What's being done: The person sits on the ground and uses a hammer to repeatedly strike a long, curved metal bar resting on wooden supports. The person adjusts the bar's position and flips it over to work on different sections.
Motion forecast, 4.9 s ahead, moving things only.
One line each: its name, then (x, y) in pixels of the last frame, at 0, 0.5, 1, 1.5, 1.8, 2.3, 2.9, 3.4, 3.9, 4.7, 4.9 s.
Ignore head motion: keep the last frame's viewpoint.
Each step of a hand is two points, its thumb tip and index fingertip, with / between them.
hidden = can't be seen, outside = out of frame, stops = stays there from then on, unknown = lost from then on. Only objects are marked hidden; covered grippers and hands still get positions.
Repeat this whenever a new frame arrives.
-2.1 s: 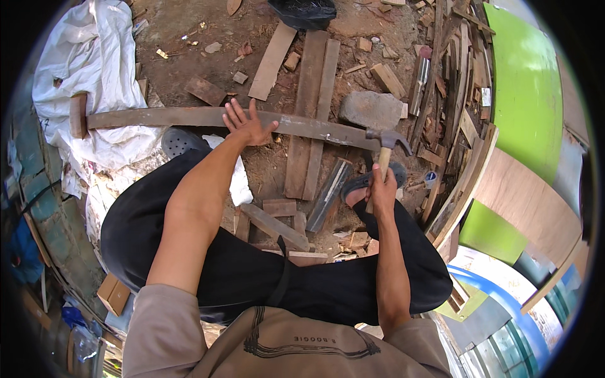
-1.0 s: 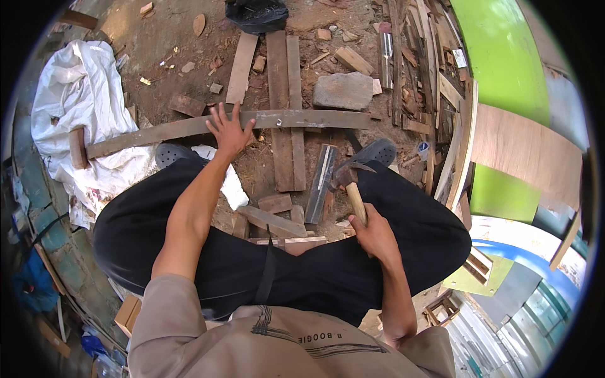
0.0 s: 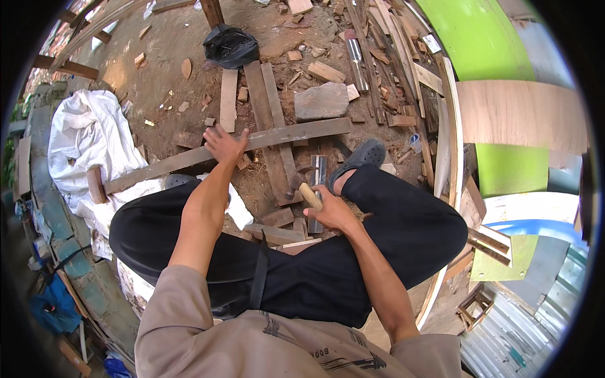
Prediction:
claw hammer with wooden handle: (307, 193) (288, 139) (276, 135) (265, 144) (265, 159) (267, 212) (257, 225) (272, 212) (297, 196) (344, 166) (348, 163)
left hand: (248, 130)/(217, 125) (245, 148)/(213, 142) (247, 150)/(215, 143) (245, 145)/(215, 140) (242, 143)/(214, 137) (270, 174)/(263, 176) (254, 197)/(252, 202) (270, 185)/(261, 192) (284, 116)/(275, 116) (223, 131)/(230, 141) (224, 133)/(226, 144)
right hand: (307, 211)/(315, 194) (313, 140)/(309, 144) (314, 135)/(318, 141) (289, 148)/(298, 145) (290, 172)/(297, 157) (289, 219)/(285, 203) (266, 221)/(271, 221) (276, 219)/(277, 218) (282, 223)/(282, 217) (340, 179)/(342, 173) (354, 170)/(354, 167)

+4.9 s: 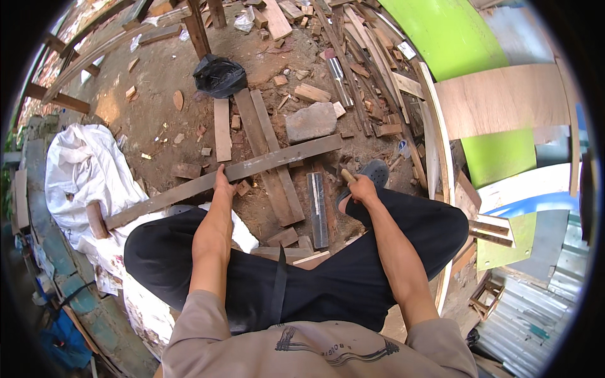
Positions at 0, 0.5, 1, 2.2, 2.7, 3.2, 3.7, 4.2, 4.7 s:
claw hammer with wooden handle: (346, 176) (356, 157) (359, 159) hidden hidden hidden hidden hidden hidden
long wooden beam: (230, 174) (231, 171) (230, 154) (113, 194) (103, 190) (105, 195) (105, 202) (127, 196) (118, 208)
left hand: (222, 161)/(224, 172) (203, 167)/(215, 175) (167, 180)/(185, 162) (95, 218)/(121, 186) (117, 219)/(154, 189) (113, 216)/(149, 211) (112, 226)/(142, 200) (127, 201)/(143, 176) (109, 233)/(131, 187)
right hand: (351, 182)/(350, 180) (368, 159)/(366, 158) (413, 87)/(408, 84) (292, 180)/(298, 155) (275, 229)/(259, 178) (246, 233)/(247, 191) (247, 231)/(245, 192) (252, 201)/(251, 167) (238, 214)/(234, 176)

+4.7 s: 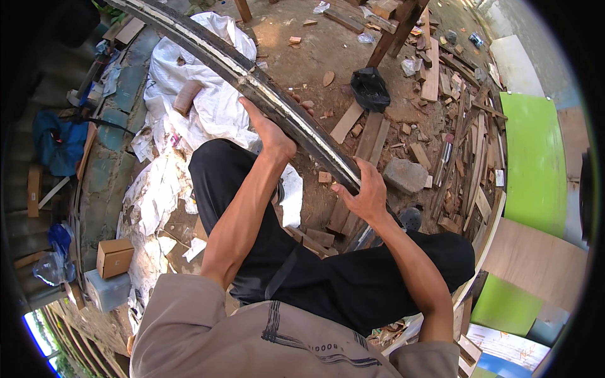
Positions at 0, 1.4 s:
long wooden beam: (268, 96) (294, 121)
left hand: (236, 103)/(290, 95) (256, 101)/(300, 106)
right hand: (338, 183)/(357, 158) (365, 162)/(364, 158)

